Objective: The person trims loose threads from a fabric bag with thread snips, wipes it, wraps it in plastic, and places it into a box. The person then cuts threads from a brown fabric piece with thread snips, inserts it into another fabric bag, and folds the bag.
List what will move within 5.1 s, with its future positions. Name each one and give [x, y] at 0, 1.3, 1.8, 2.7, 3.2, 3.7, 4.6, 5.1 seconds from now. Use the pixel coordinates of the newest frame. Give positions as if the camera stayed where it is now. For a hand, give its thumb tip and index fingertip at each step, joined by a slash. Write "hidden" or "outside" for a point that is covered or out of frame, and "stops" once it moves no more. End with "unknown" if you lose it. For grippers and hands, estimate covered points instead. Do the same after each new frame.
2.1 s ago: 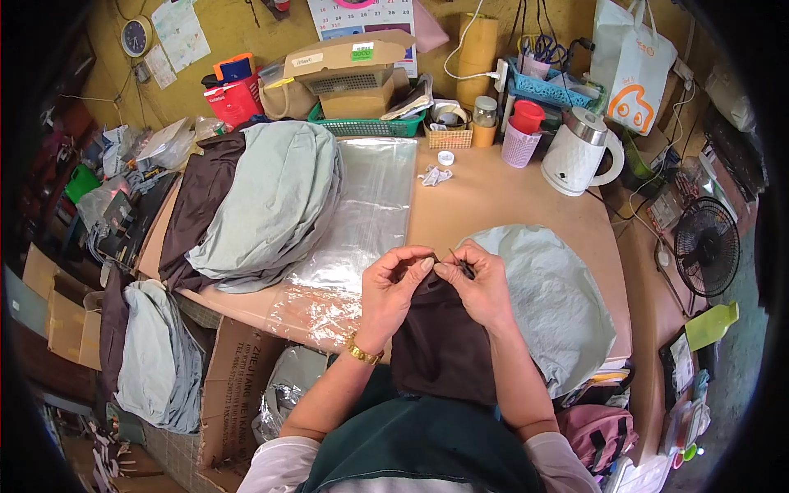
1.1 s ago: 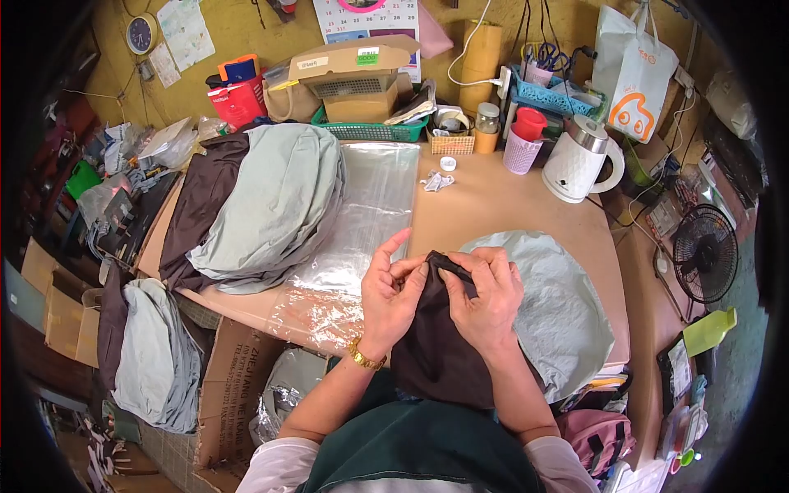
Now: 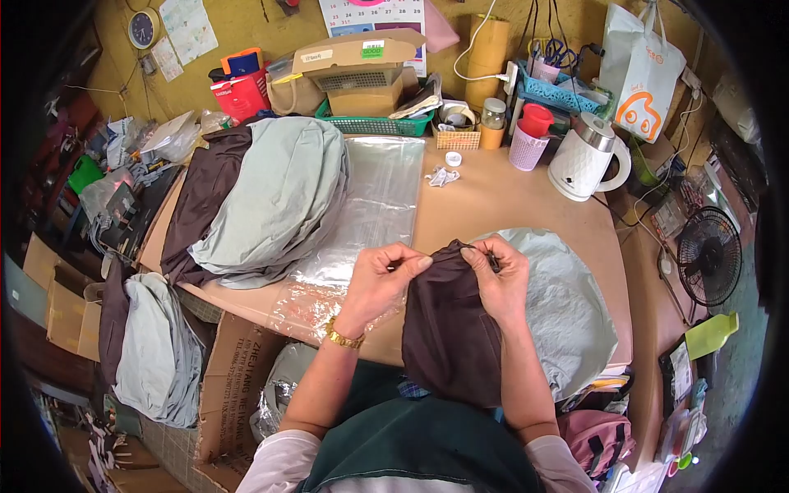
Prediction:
black thread snips: [491, 260] [485, 256] [514, 232] [476, 254] hidden hidden [454, 297] [473, 288]
brown fabric lining: [451, 327] [448, 330] [468, 309] [483, 310] [464, 272] [476, 276] [494, 259] [491, 256]
pale green fabric bag: [565, 308] [565, 308] [565, 308] [568, 293] [560, 281] [570, 273] stops
left hand: [429, 265]/[427, 266] [416, 288]/[395, 258] [442, 261]/[411, 241] [447, 326]/[440, 322] [397, 301]/[394, 285] [426, 336]/[412, 360] [418, 362]/[419, 355] [428, 324]/[431, 324]
right hand: [463, 251]/[470, 255] [471, 258]/[490, 248] [497, 234]/[513, 228] [473, 257]/[483, 252] [481, 219]/[483, 218] [491, 263]/[487, 244] [451, 298]/[454, 292] [463, 281]/[468, 282]

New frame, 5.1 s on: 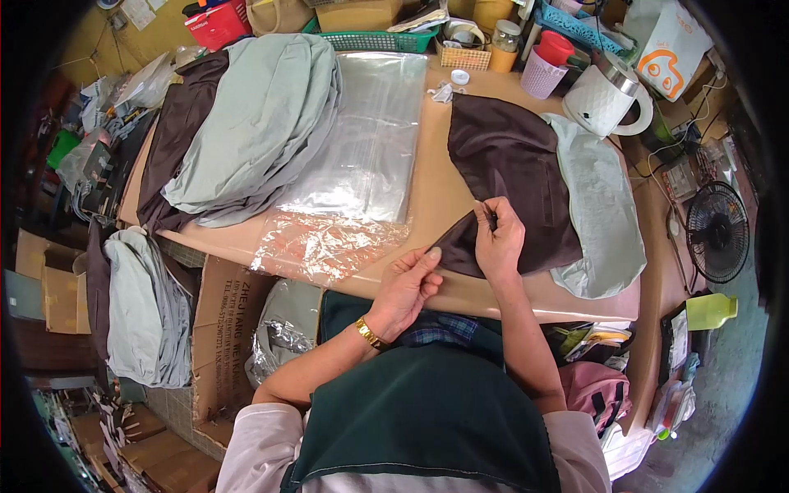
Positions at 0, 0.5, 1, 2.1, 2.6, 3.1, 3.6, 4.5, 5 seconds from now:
black thread snips: [489, 217] [498, 142] [500, 99] [515, 107] stops
brown fabric lining: [512, 182] [500, 195] [400, 212] [478, 235] [489, 255] [472, 231] [454, 268] [458, 248] [496, 269]
pale green fabric bag: [600, 207] [596, 215] [518, 233] [417, 176] [434, 196] [467, 201] [460, 103] [452, 194] [452, 194]
left hand: [436, 257]/[439, 258] [416, 286]/[421, 262] [313, 290]/[334, 271] [433, 310]/[453, 285] [499, 297]/[493, 278] [461, 278]/[487, 238] [436, 189]/[493, 180] [440, 165]/[443, 148] [478, 305]/[487, 283]
right hand: [477, 209]/[484, 210] [438, 230]/[440, 229] [484, 107]/[496, 95] [550, 206]/[544, 197] [486, 290]/[491, 272] [471, 254]/[477, 231] [607, 246]/[619, 240] [448, 261]/[509, 193] [479, 318]/[501, 261]

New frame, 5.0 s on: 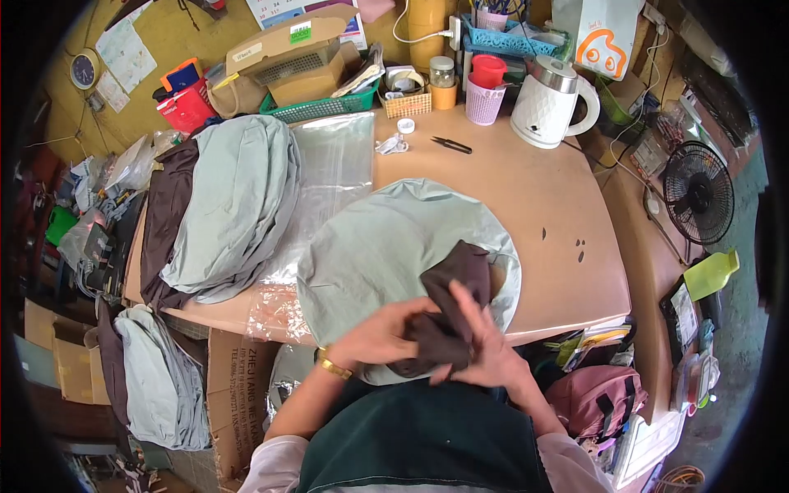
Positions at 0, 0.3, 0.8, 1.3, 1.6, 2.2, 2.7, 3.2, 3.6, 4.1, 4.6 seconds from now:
brown fabric lining: [449, 308] [474, 308] [457, 314] [443, 317] [440, 337] hidden hidden hidden hidden hidden hidden
pale green fabric bag: [388, 253] [388, 253] [395, 248] [396, 247] [407, 257] [404, 182] [437, 197] [411, 222] [416, 246] stops
left hand: [435, 344]/[443, 321] [436, 313]/[428, 291] [415, 295]/[414, 281] [417, 287]/[417, 276] [444, 299]/[448, 294] [388, 272]/[373, 248] [403, 278]/[382, 247] [386, 307]/[358, 278] [397, 310]/[396, 293] [431, 291]/[435, 276] [432, 259]/[428, 238]
right hand: [443, 354]/[452, 299] [490, 311]/[494, 309] [477, 329]/[479, 321] [447, 343]/[454, 325] [429, 310]/[432, 287] [456, 195]/[455, 164] [463, 187]/[468, 167] [455, 223]/[464, 196] [411, 334]/[411, 304] [411, 337]/[419, 302] [411, 339]/[420, 301]

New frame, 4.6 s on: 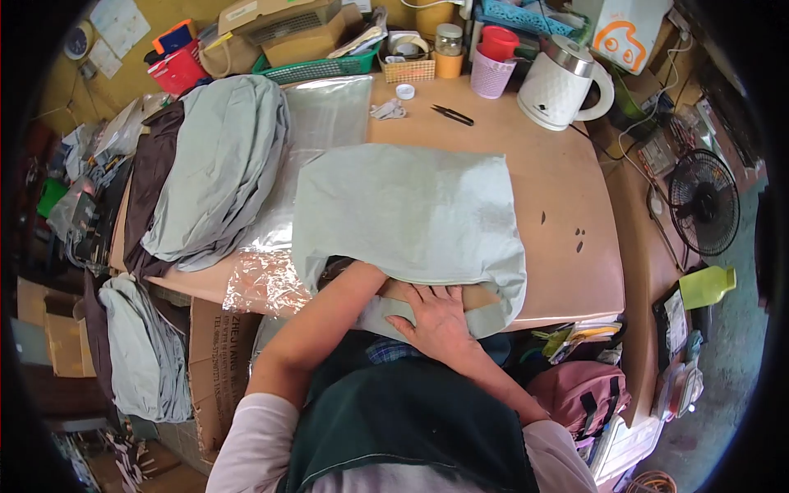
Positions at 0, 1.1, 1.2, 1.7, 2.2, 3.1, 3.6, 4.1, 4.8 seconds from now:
pale green fabric bag: [409, 219] [427, 221] [423, 216] [395, 196] [406, 60] [444, 211] [448, 212] [445, 215] [432, 236]
left hand: [422, 234]/[419, 211] [340, 172]/[335, 158] [337, 168]/[335, 163] [366, 280]/[364, 261] [325, 217]/[296, 147] [371, 286]/[367, 282] [381, 295]/[373, 292] [373, 307]/[367, 300] [322, 187]/[312, 166]
right hand: [394, 319]/[406, 279] [509, 146]/[511, 147] [506, 148]/[508, 152] [477, 252]/[474, 244] [523, 153]/[557, 127] [380, 302]/[390, 290] [390, 300]/[395, 288] [401, 304]/[394, 295] [527, 169]/[530, 160]

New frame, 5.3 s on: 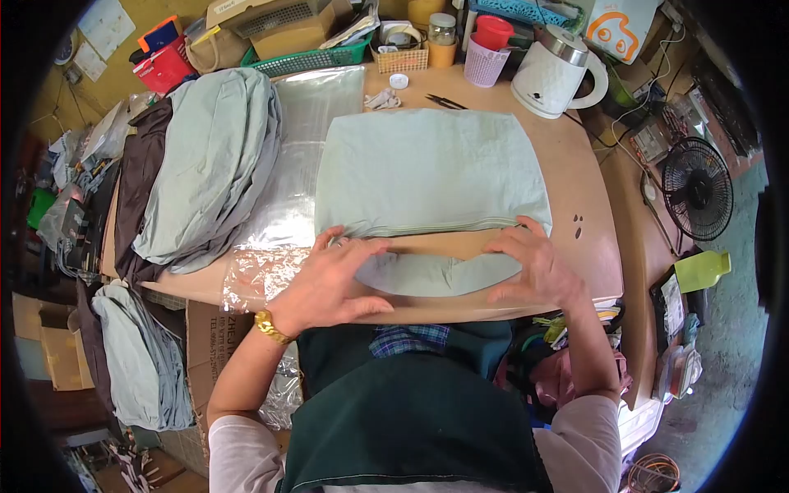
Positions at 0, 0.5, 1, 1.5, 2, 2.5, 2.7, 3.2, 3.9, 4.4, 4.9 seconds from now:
pale green fabric bag: [432, 182] [423, 181] [419, 177] [419, 185] [392, 187] [396, 181] [403, 179] [413, 182] [403, 177] [411, 172] [411, 177]
left hand: [387, 285]/[380, 259] [363, 270]/[340, 247] [421, 254]/[401, 244] [432, 290]/[421, 280] [460, 240]/[445, 239] [469, 243]/[451, 237] [424, 272]/[404, 273] [425, 294]/[402, 290] [415, 329]/[417, 313] [341, 219]/[383, 211] [371, 250]/[393, 245]
right hand: [493, 270]/[500, 255] [509, 244]/[513, 245] [482, 250]/[486, 253] [513, 245]/[496, 239] [477, 258]/[471, 270] [462, 247]/[448, 242] [487, 223]/[475, 220] [481, 231]/[483, 215] [454, 235]/[463, 232] [509, 261]/[517, 253] [401, 225]/[406, 225]

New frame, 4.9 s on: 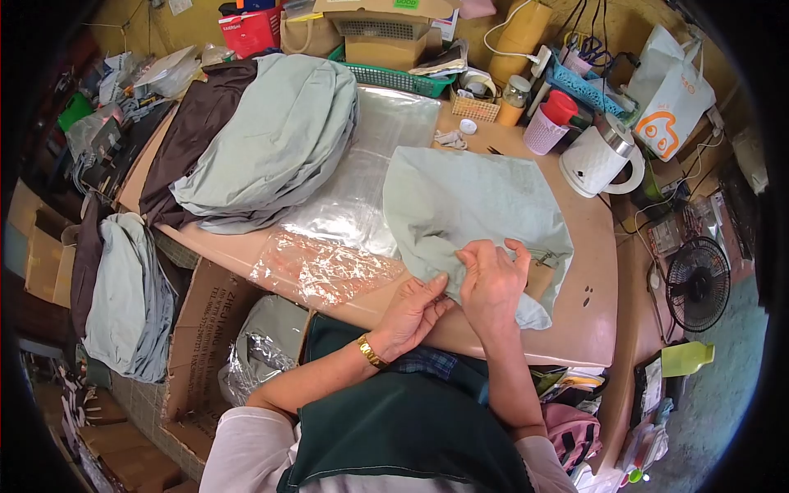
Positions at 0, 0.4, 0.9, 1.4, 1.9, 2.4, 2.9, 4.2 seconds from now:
pale green fabric bag: [475, 216] [470, 214] [436, 277] [433, 276] [515, 143] [485, 249] [484, 249] [464, 248]
left hand: [428, 266]/[446, 268] [412, 267]/[426, 261] [343, 228]/[334, 212] [346, 218]/[345, 220] [395, 94]/[400, 94] [385, 276]/[388, 255] [402, 262]/[407, 239] [408, 258]/[390, 255]
right hand: [463, 252]/[468, 254] [468, 269]/[478, 267] [546, 238]/[544, 226] [513, 211]/[510, 214] [656, 183]/[655, 182] [556, 320]/[560, 316] [548, 300]/[561, 288] [430, 266]/[436, 256]

